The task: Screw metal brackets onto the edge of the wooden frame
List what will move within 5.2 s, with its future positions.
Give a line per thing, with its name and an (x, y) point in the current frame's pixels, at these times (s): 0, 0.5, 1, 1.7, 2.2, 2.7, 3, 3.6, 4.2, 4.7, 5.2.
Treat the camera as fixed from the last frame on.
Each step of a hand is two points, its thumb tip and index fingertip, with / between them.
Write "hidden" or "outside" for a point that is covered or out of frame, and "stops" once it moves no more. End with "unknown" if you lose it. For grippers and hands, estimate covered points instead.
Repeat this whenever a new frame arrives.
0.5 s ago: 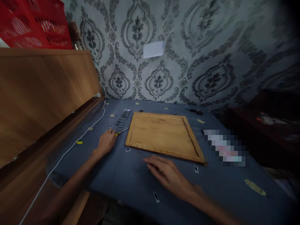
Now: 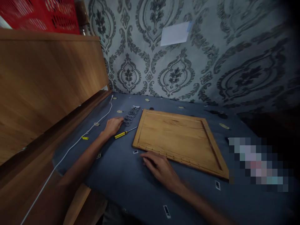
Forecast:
silver metal hook bracket: (127, 123) (127, 123) (145, 144) (141, 146) stops
left hand: (124, 125)/(122, 121) (122, 125)/(120, 122) (142, 140)/(140, 142) (138, 153)/(141, 144) stops
right hand: (145, 159)/(138, 158) (145, 156)/(140, 157) (154, 155)/(147, 145) (138, 147)/(140, 153) (137, 146)/(138, 150) (148, 151)/(143, 149) (146, 151)/(141, 147) (145, 152)/(138, 144) (144, 153)/(137, 145) (144, 154)/(138, 149) (144, 154)/(137, 148)

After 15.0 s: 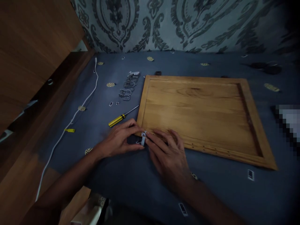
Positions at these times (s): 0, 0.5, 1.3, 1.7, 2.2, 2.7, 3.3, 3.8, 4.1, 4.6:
small metal screw: hidden hidden (118, 103) (118, 103) (119, 104) (120, 104) (146, 132) (143, 132) (141, 133) (141, 134)
right hand: (150, 146)/(141, 138) (150, 146)/(141, 139) (153, 145)/(143, 137) (132, 115)/(126, 116) (118, 105)/(121, 103) (117, 102)/(120, 104) (144, 131)/(151, 131) (143, 132)/(144, 132) (140, 132)/(145, 135) (138, 132)/(145, 135)

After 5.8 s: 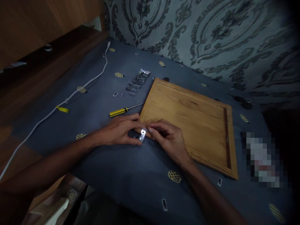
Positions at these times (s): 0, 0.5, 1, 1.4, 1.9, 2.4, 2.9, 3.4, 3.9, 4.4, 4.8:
right hand: (148, 128)/(146, 128) (147, 129)/(144, 132) (147, 131)/(143, 131) (147, 129)/(144, 132) (147, 130)/(141, 130) (148, 132)/(143, 129) (147, 132)/(142, 130) (149, 133)/(145, 128) (152, 138)/(146, 127) (148, 135)/(149, 123) (146, 133)/(151, 120)

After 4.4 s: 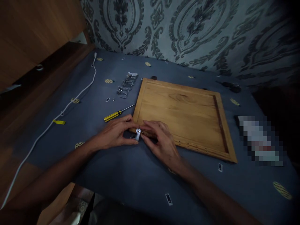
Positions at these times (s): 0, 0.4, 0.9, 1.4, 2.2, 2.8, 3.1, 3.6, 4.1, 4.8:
left hand: (138, 142)/(143, 129) (138, 142)/(143, 129) (138, 142)/(143, 129) (138, 142)/(140, 129) (137, 132)/(142, 128) (138, 142)/(141, 129) stops
right hand: (143, 134)/(141, 122) (141, 132)/(142, 119) (141, 132)/(141, 121) (140, 132)/(141, 123) (140, 131)/(141, 124) (141, 131)/(141, 127) (142, 132)/(141, 127) (143, 132)/(142, 132) (144, 131)/(142, 133) (140, 128)/(141, 131)

